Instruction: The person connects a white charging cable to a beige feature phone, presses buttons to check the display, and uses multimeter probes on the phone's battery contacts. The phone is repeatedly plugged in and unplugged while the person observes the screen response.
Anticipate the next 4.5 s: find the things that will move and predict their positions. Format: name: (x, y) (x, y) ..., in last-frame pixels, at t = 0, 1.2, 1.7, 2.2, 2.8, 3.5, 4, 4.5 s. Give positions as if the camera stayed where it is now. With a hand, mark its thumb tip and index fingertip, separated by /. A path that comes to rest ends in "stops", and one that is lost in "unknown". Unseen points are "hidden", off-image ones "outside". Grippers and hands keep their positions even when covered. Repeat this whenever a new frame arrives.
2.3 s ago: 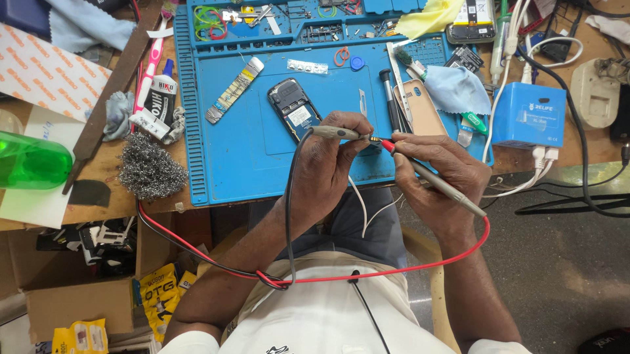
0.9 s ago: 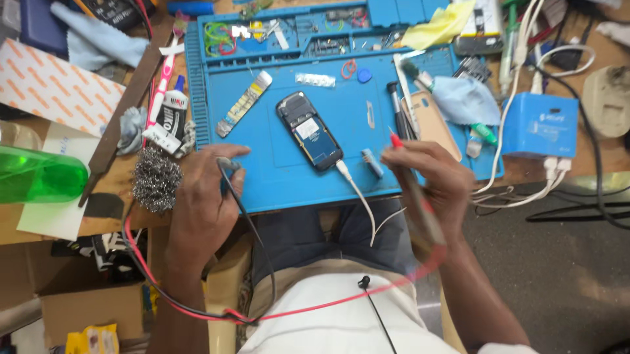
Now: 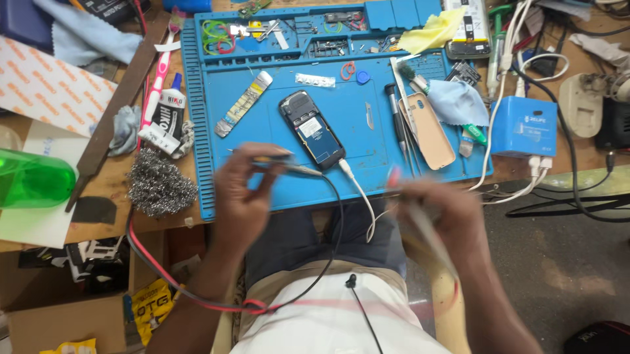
black and silver phone battery: (271, 159) (295, 162) (296, 161) (295, 158) (295, 158) (294, 158) (288, 160) (291, 164)
multimeter probe with red lead: (421, 221) (309, 250) stops
multimeter probe with black lead: (293, 168) (197, 173) stops
small metal scalpel blade: (369, 115) hidden (301, 161) (292, 161) (288, 161) (285, 161) hidden hidden
left hand: (288, 161)/(287, 149) (294, 172)/(294, 157) (302, 172)/(298, 154) (303, 167)/(296, 153) (304, 167)/(294, 153) (302, 166)/(294, 153) (295, 163)/(287, 155) (297, 170)/(278, 170)
right hand: (387, 214)/(390, 192) (369, 118)/(365, 112) (320, 151)/(317, 134) (311, 155)/(301, 137) (302, 154)/(298, 149) (303, 157)/(297, 149) (301, 152)/(301, 147) (297, 164)/(295, 157)

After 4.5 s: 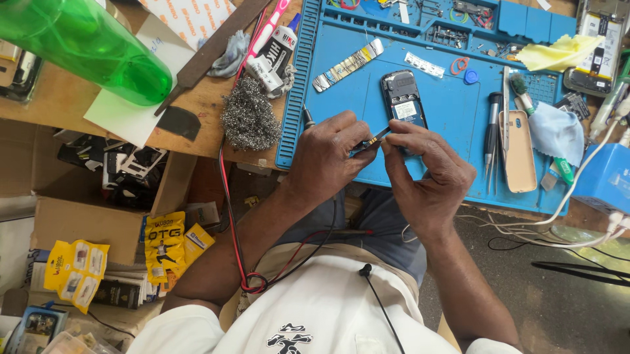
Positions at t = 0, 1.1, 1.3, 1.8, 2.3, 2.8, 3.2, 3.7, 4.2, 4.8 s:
left hand: (377, 149)/(361, 144) (379, 150)/(364, 139) (380, 153)/(365, 142) (381, 153)/(368, 140) (382, 154)/(370, 141) (381, 153)/(369, 141) (381, 155)/(369, 141) (382, 154)/(370, 142) (385, 147)/(382, 130) (382, 149)/(383, 133)
right hand: (387, 144)/(391, 136) (387, 141)/(391, 130) (387, 143)/(390, 132) (389, 141)/(393, 133) (390, 141)/(393, 135) (389, 143)/(393, 138) (390, 142)/(396, 137) (389, 145)/(391, 142) (401, 139)/(405, 134) (395, 139)/(397, 132)

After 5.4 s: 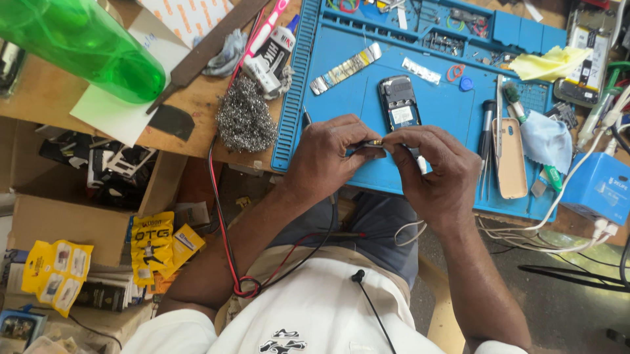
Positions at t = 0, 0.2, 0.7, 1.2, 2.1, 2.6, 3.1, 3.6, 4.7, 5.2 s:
left hand: (378, 153)/(379, 139) (378, 153)/(379, 139) (381, 154)/(380, 140) (382, 155)/(379, 141) (370, 157)/(357, 146) stops
right hand: (391, 144)/(392, 138) (391, 143)/(393, 137) (389, 144)/(391, 140) (389, 145)/(390, 141) (379, 155)/(386, 150) (379, 158)/(384, 152) (379, 156)/(386, 152) (377, 158)/(383, 156) (381, 158)/(384, 154) (385, 151)/(389, 149)

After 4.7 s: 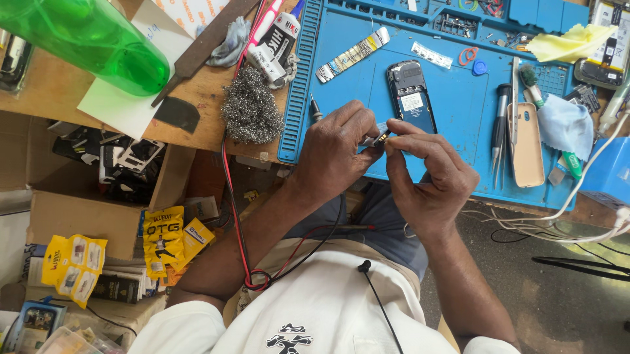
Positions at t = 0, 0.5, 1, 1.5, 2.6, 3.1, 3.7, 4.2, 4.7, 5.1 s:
beige feature phone: (411, 99) (411, 99) (411, 99) (411, 99) (418, 109) (426, 95) (492, 130) (496, 175) (478, 201) (488, 236)
black and silver phone battery: (378, 137) (379, 135) (373, 124) (457, 125) (414, 122) (427, 111) hidden hidden hidden hidden
white charging cable: (440, 211) (440, 211) (440, 211) (440, 211) (440, 211) (436, 216) (450, 223) (461, 253) (455, 274) (457, 301)
left hand: (380, 147)/(368, 134) (381, 145)/(367, 133) (376, 128)/(374, 97) (429, 141)/(418, 89) (409, 156)/(416, 50) (418, 146)/(447, 41) (316, 145)/(336, 104) (188, 148)/(185, 115) unknown
right hand: (391, 147)/(394, 142) (395, 139)/(399, 136) (488, 117)/(493, 101) (449, 129)/(456, 117) (417, 116)/(411, 96) (409, 135)/(436, 89) (500, 154)/(487, 130) (490, 201)/(488, 176) (474, 226)/(474, 194) (481, 255)/(487, 227)

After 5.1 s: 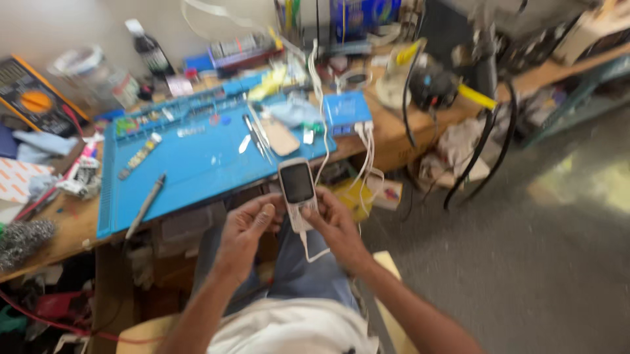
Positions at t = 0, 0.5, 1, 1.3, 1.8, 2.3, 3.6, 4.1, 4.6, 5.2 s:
beige feature phone: (298, 195) (290, 199) (302, 195) (308, 189) (304, 192) (304, 191) (226, 205) (233, 200) (263, 196) (286, 193)
white charging cable: (311, 259) (312, 257) (323, 248) (325, 246) (324, 245) (325, 245) (322, 253) (314, 264) (326, 255) (325, 258)
left hand: (272, 208)/(284, 197) (279, 208)/(284, 197) (291, 202)/(297, 193) (296, 189)/(304, 181) (293, 193)/(301, 184) (293, 203)/(298, 191) (204, 201)/(236, 184) (200, 199)/(233, 174) (252, 196)/(247, 179) (192, 185)/(182, 170)
right hand: (302, 210)/(298, 191) (305, 202)/(292, 198) (318, 195)/(305, 195) (323, 190)/(309, 188) (320, 192)/(306, 189) (320, 193)/(306, 191) (296, 156)/(295, 143) (310, 143)/(307, 141) (286, 203)/(277, 199) (298, 207)/(290, 196)

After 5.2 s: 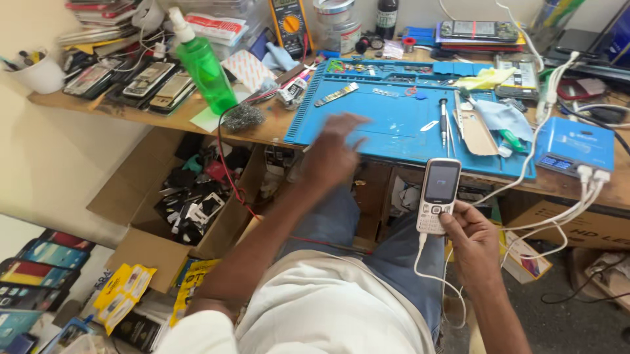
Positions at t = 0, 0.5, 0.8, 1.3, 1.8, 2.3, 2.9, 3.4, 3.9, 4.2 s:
beige feature phone: (438, 196) (444, 162) (447, 164) (435, 174) (431, 174) (382, 159) (301, 107) (368, 159) (387, 162) (396, 161)
black and silver phone battery: hidden hidden hidden hidden hidden (386, 169) (309, 117) (371, 166) (391, 168) (401, 170)
multimeter probe with black lead: (325, 135) (325, 133) (314, 128) (294, 119) (294, 119) (294, 119) (294, 119) (294, 119) (294, 119) hidden
beige phone back cover: (476, 131) (476, 131) (476, 131) (476, 131) (476, 131) (476, 131) (476, 131) (478, 120) (534, 108) (489, 87)
white charging cable: (438, 279) (447, 262) (446, 260) (446, 261) (442, 261) (438, 271) (401, 243) (466, 273) stops
left hand: (366, 141)/(367, 124) (320, 136)/(324, 125) (308, 120)/(313, 106) (423, 178)/(432, 173) (416, 174)/(426, 171) (359, 145)/(400, 142) (271, 92)/(305, 74) (342, 138)/(374, 128) (362, 147)/(385, 132) (371, 148)/(392, 134)
right hand: (442, 215)/(439, 201) (451, 183)/(448, 169) (451, 184)/(448, 170) (441, 196)/(440, 181) (452, 193)/(450, 179) (445, 196)/(444, 194) (401, 236)/(403, 259) (492, 146)/(499, 139) (580, 92)/(590, 100) (552, 99)/(543, 108)

